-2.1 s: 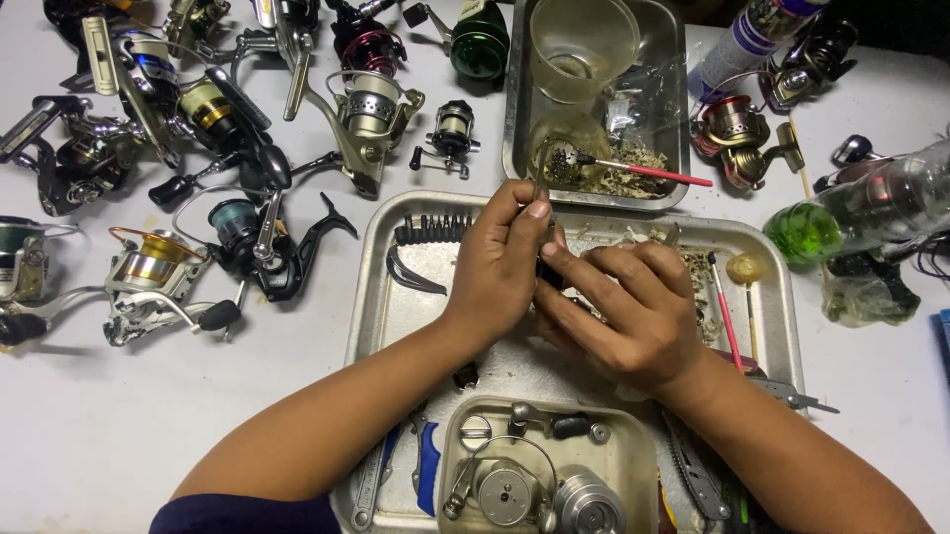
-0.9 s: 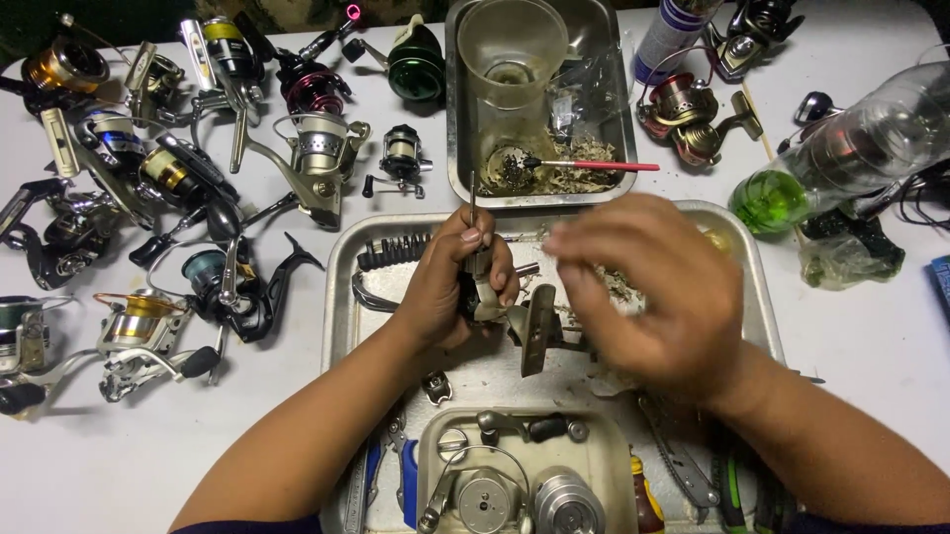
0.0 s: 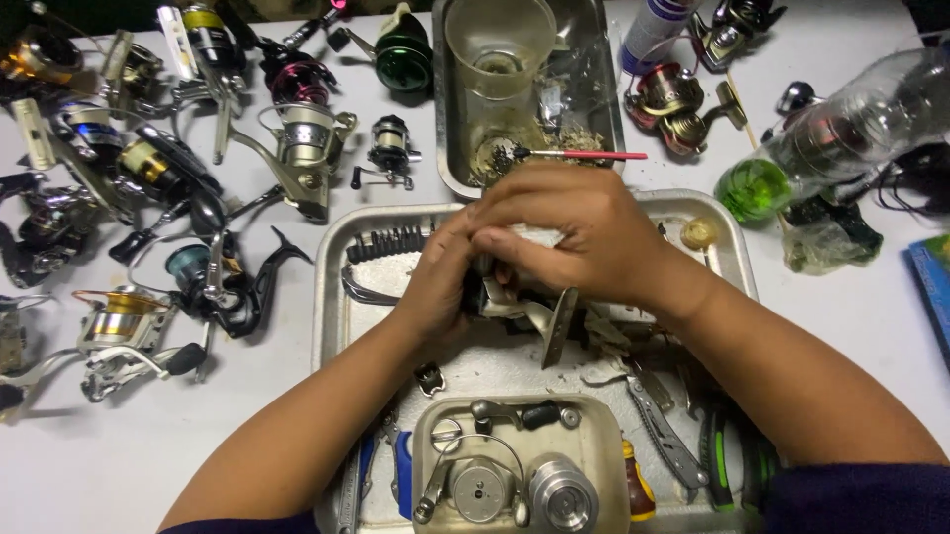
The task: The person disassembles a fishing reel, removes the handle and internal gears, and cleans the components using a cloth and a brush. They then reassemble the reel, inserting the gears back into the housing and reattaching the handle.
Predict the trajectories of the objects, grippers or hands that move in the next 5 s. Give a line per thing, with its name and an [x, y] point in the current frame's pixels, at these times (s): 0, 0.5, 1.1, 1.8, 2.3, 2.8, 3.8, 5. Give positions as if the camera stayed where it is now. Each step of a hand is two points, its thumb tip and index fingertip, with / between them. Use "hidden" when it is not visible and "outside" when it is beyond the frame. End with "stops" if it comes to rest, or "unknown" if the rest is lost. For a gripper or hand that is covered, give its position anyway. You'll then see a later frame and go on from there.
silver and black reel body with shaft: [493, 292] [492, 283] [477, 313] [457, 313] [464, 316] [477, 318] [475, 321] [485, 335]
wooden toothpick: hidden [637, 323] [637, 323] [542, 276] [508, 282] hidden hidden hidden
left hand: [494, 225]/[507, 215] [494, 233]/[479, 232] [479, 255]/[476, 253] [458, 266]/[467, 263] [471, 265]/[477, 265] [484, 260]/[487, 266] [488, 267]/[487, 273] [487, 283]/[492, 289]
right hand: [477, 241]/[470, 232] [650, 255]/[648, 248] [651, 278]/[659, 284] [551, 298]/[546, 278] [545, 310]/[536, 293] [528, 340]/[514, 314] [543, 325]/[535, 303] [561, 333]/[554, 313]

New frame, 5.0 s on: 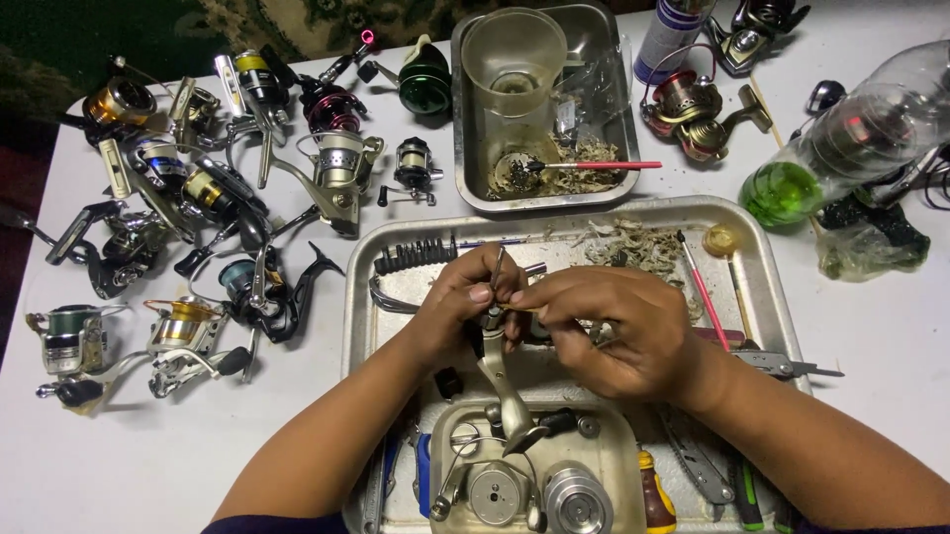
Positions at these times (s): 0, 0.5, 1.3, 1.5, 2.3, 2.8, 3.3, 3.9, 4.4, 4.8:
silver and black reel body with shaft: [491, 338] [486, 334] [487, 302] [495, 302] [514, 329] [508, 329] [508, 330] [502, 328] [422, 296] [369, 311]
thin steel guide rod: hidden hidden hidden hidden hidden hidden [547, 277] [575, 253] [597, 227] [634, 264]
left hand: [492, 290]/[499, 296] [486, 293]/[505, 295] [485, 250]/[504, 259] [494, 251]/[512, 246] [527, 283]/[545, 288] [521, 281]/[533, 294] [520, 286]/[535, 296] [516, 283]/[526, 295] [422, 245]/[436, 252] [354, 265]/[371, 263]
right hand: [554, 334]/[549, 316] [628, 301]/[609, 262] [597, 272]/[588, 269] [588, 263]/[579, 250] [557, 302]/[545, 287] [548, 302]/[534, 281] [564, 285]/[555, 277] [615, 223]/[606, 222] [627, 206]/[623, 198] [667, 253]/[661, 244]

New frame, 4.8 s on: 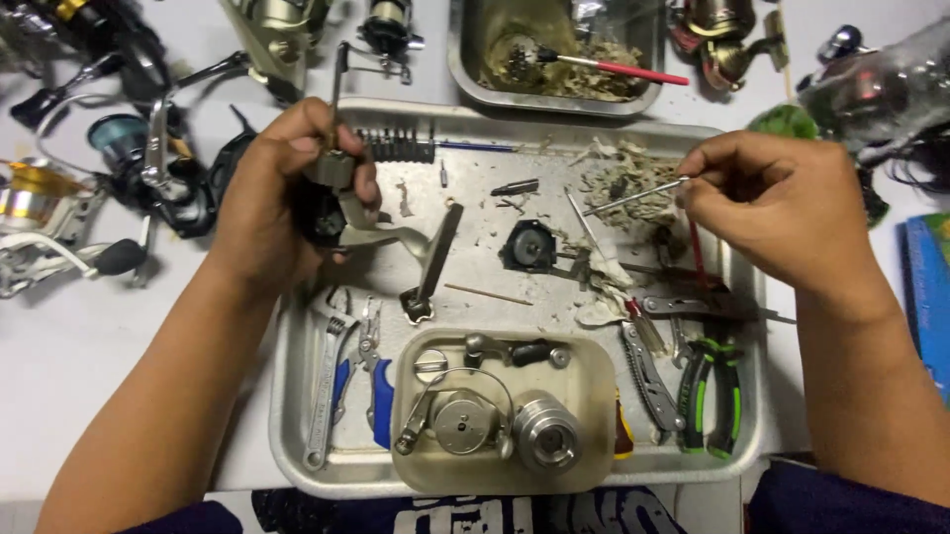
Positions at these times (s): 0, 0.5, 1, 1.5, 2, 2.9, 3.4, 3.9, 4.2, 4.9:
silver and black reel body with shaft: [332, 212] [359, 234] [403, 330] [494, 423] [504, 424] [506, 423] [501, 386] [520, 384] [524, 381] [547, 365]
thin steel guide rod: [635, 196] [581, 352] [537, 371] stops
left hand: [314, 146]/[339, 146] [343, 175]/[360, 167] [426, 263]/[454, 290] [578, 374]/[516, 392] [578, 374]/[536, 376] [572, 370]/[583, 389] [569, 341]/[593, 334] [549, 326]/[577, 282] [553, 332]/[579, 281] [579, 339]/[583, 277]
right hand: [687, 188]/[682, 176] [640, 362]/[628, 345] [615, 379]/[614, 359] [620, 428]/[613, 395] [607, 420]/[583, 406] [597, 438]/[604, 437] [571, 382]/[590, 378] [571, 374]/[574, 350] [573, 356]/[569, 343] [578, 341]/[583, 339]

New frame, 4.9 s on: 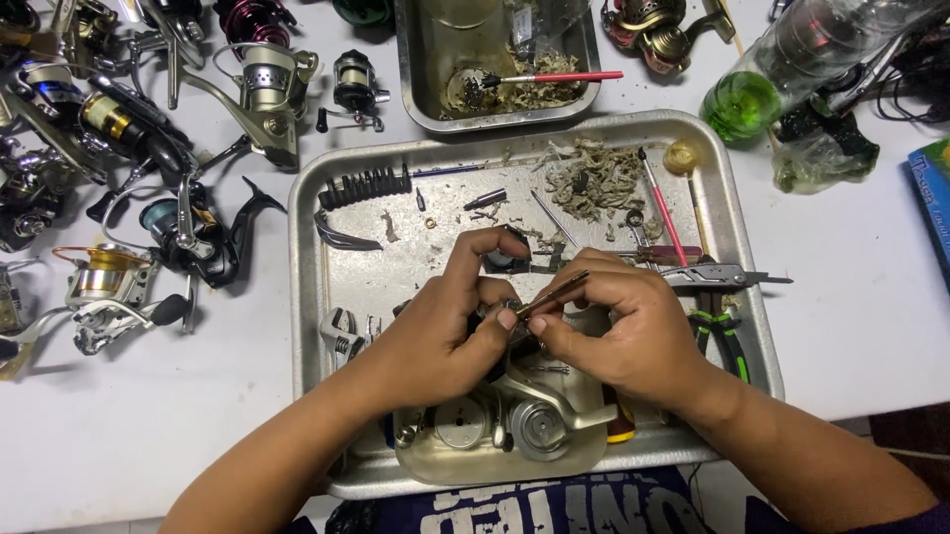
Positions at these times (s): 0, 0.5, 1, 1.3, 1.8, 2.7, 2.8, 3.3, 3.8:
silver and black reel body with shaft: [500, 344] [506, 349] [506, 347] [507, 344] [507, 344] [392, 261] [387, 250] [427, 222] [417, 194]
left hand: [515, 313]/[522, 261] [518, 325]/[522, 268] [510, 317]/[512, 263] [515, 331]/[516, 272] [514, 332]/[518, 272] [360, 211]/[380, 177] [354, 200]/[374, 172] [374, 192]/[398, 159] [370, 190]/[410, 174]
right hand: [529, 320]/[535, 318] [529, 324]/[530, 311] [530, 320]/[542, 321] [533, 324]/[526, 316] [537, 326]/[527, 320] [554, 370]/[552, 351] [551, 369]/[558, 349] [525, 204]/[530, 137] [502, 102]/[489, 56]

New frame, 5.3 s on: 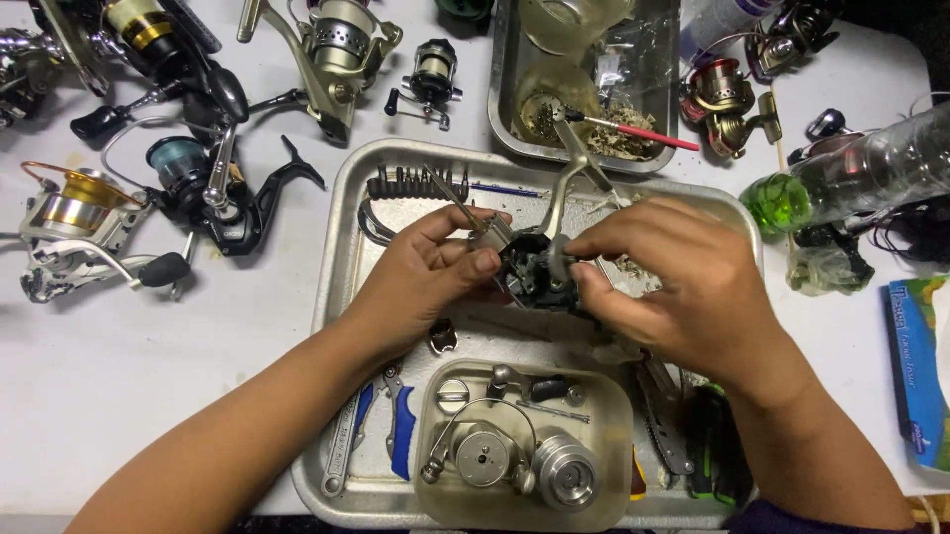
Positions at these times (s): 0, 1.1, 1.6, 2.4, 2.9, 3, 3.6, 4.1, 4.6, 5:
silver and black reel body with shaft: [531, 267] [516, 275] [516, 276] [507, 280] [505, 279] [507, 279] [526, 315] [522, 289] [515, 279] [511, 280]
round grey drive gear: [560, 261] [521, 271] [520, 271] [511, 276] [507, 277] [509, 281] [526, 319] [525, 293] [520, 283] [512, 285]
left hand: [497, 261]/[494, 231] [500, 261]/[509, 231] [499, 256]/[515, 231] [496, 270]/[517, 211] [491, 272]/[515, 216] [495, 271]/[514, 213] [516, 311]/[538, 249] [504, 277]/[537, 227] [487, 297]/[528, 221] [485, 283]/[526, 222]
right hand: [571, 268]/[574, 257] [549, 276]/[539, 252] [549, 266]/[543, 257] [526, 283]/[525, 255] [537, 277]/[535, 250] [544, 269]/[541, 241] [561, 221]/[547, 169] [570, 198]/[560, 193] [578, 197]/[575, 186] [582, 202]/[578, 191]

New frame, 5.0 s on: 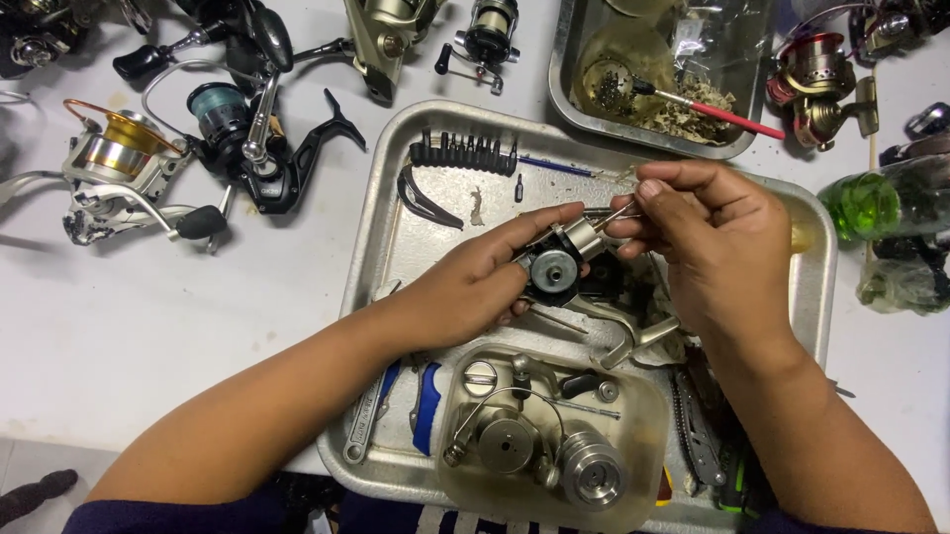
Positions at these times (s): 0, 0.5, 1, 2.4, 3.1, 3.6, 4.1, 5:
silver and black reel body with shaft: [555, 267] [553, 267] [547, 272] [554, 278] [551, 278] [553, 249] [555, 256] [537, 254]
round grey drive gear: [554, 271] [552, 272] [546, 277] [551, 284] [548, 283] [555, 255] [557, 263] [532, 260]
left hand: [528, 269]/[580, 205] [523, 263]/[584, 210] [522, 270]/[579, 221] [529, 294]/[587, 222] [527, 291]/[582, 222] [547, 294]/[578, 192] [561, 314]/[585, 198] [502, 256]/[570, 195]
right hand: [645, 188]/[642, 175] [644, 192]/[644, 180] [643, 203]/[640, 188] [644, 201]/[647, 206] [632, 210]/[637, 208] [655, 192]/[659, 197] [643, 196]/[655, 207] [634, 227]/[634, 225]

